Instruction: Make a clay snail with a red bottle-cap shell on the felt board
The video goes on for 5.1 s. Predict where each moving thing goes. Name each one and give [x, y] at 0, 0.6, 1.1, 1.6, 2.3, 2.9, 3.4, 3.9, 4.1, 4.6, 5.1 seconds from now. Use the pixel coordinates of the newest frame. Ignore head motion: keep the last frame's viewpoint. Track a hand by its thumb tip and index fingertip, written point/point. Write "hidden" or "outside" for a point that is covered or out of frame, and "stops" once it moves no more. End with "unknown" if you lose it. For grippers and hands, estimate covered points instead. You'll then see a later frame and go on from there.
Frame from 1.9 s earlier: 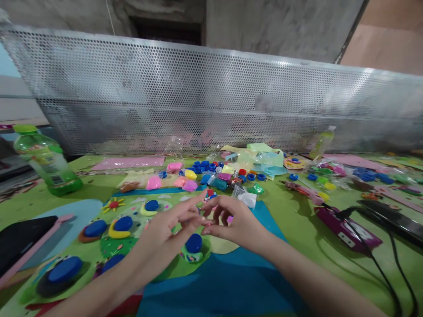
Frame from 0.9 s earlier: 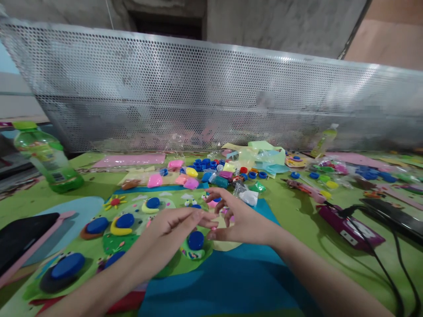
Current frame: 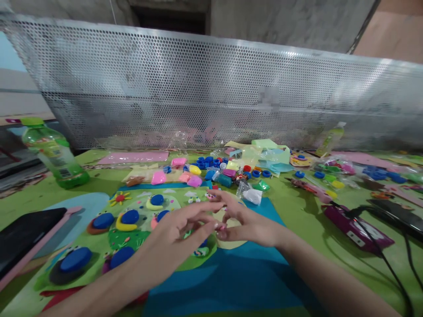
small pink clay piece: [221, 227] [217, 226] [213, 224] [214, 222] [211, 217] [215, 222] [216, 226] stops
left hand: [217, 223]/[223, 205] [216, 211]/[215, 206] [215, 210]/[216, 202] [216, 216]/[214, 200] [216, 217]/[210, 194] [219, 221]/[214, 196] [215, 217]/[213, 197] [220, 228]/[214, 197] [219, 226]/[214, 197] [222, 228]/[214, 197] [215, 218]/[210, 190]
right hand: [216, 239]/[206, 191] [205, 240]/[208, 205] [210, 233]/[214, 223] [214, 228]/[216, 212] [210, 238]/[215, 210] [211, 236]/[210, 214] [211, 236]/[214, 223] [212, 243]/[213, 220] [212, 247]/[213, 216] [213, 238]/[214, 216] [217, 232]/[215, 220]

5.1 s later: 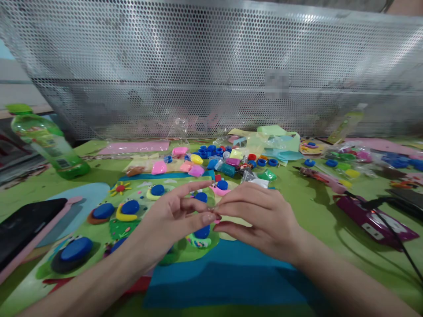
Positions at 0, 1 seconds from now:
small pink clay piece: [217, 221] [214, 212]
left hand: [216, 212]/[211, 181] [213, 203]/[206, 182]
right hand: [218, 227]/[216, 214] [221, 218]/[214, 214]

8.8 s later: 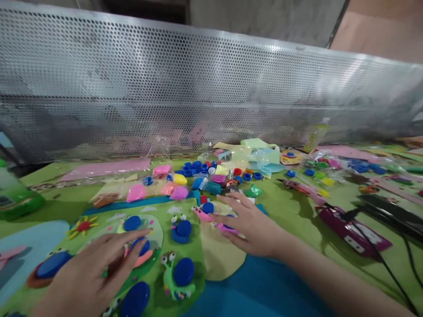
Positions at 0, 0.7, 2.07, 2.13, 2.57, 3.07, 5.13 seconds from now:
right hand: [227, 230]/[214, 217] [222, 243]/[213, 224] [216, 271]/[206, 222] [216, 271]/[205, 220] [230, 197]/[231, 177] [244, 223]/[241, 187] [244, 170]/[246, 166]

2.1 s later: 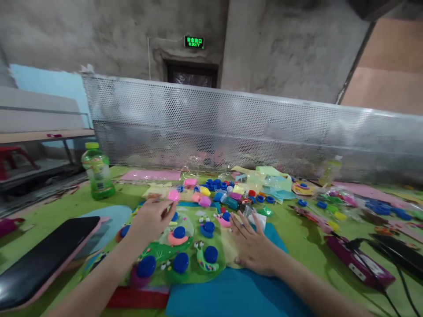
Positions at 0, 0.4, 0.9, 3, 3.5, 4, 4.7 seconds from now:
right hand: [234, 260]/[228, 222] [247, 208]/[248, 194] [257, 233]/[256, 204] [259, 191]/[261, 189] [260, 191]/[259, 190] [262, 192]/[262, 191] [250, 191]/[251, 188]

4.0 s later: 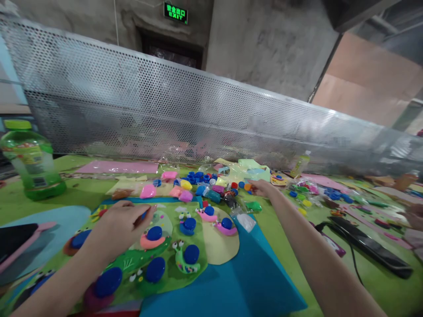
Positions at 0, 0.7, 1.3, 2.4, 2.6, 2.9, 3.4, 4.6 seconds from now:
red bottle cap: [235, 185] [235, 183] [241, 186] [252, 228] [257, 244] stops
white clay in clear plastic bag: [245, 221] [245, 221] [245, 221] [245, 221] [245, 221] [245, 221] [245, 221] [219, 229]
left hand: [151, 210]/[147, 218] [153, 213]/[151, 221] [155, 212]/[152, 221] [151, 210]/[142, 223] [152, 209]/[141, 222] [141, 199]/[131, 209] unknown
right hand: [243, 184]/[244, 184] [232, 184]/[233, 181] [238, 185]/[238, 184] [247, 224]/[244, 221] [250, 242]/[242, 236] [251, 240]/[241, 232] [243, 217]/[245, 213] [223, 233]/[219, 227]

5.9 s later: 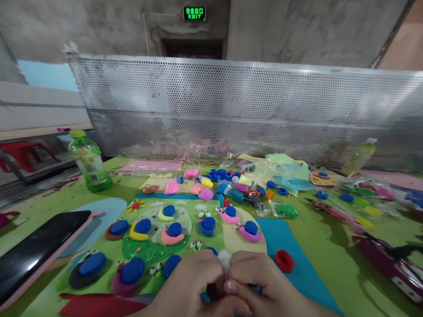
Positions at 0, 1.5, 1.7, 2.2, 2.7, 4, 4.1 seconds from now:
white clay in clear plastic bag: [224, 260] [223, 241] [224, 240] [225, 246] [221, 258] [221, 244] [220, 244]
left hand: [253, 312]/[223, 305] [212, 241]/[212, 243] [212, 241]/[221, 239] [226, 257]/[234, 239] [219, 254]/[228, 251] [204, 233]/[212, 217] [206, 234]/[212, 216]
right hand: [224, 290]/[239, 313] [242, 239]/[231, 226] [240, 250]/[228, 235] [234, 256]/[237, 248] [234, 274]/[241, 264] [246, 261]/[229, 225] [243, 263]/[227, 225]

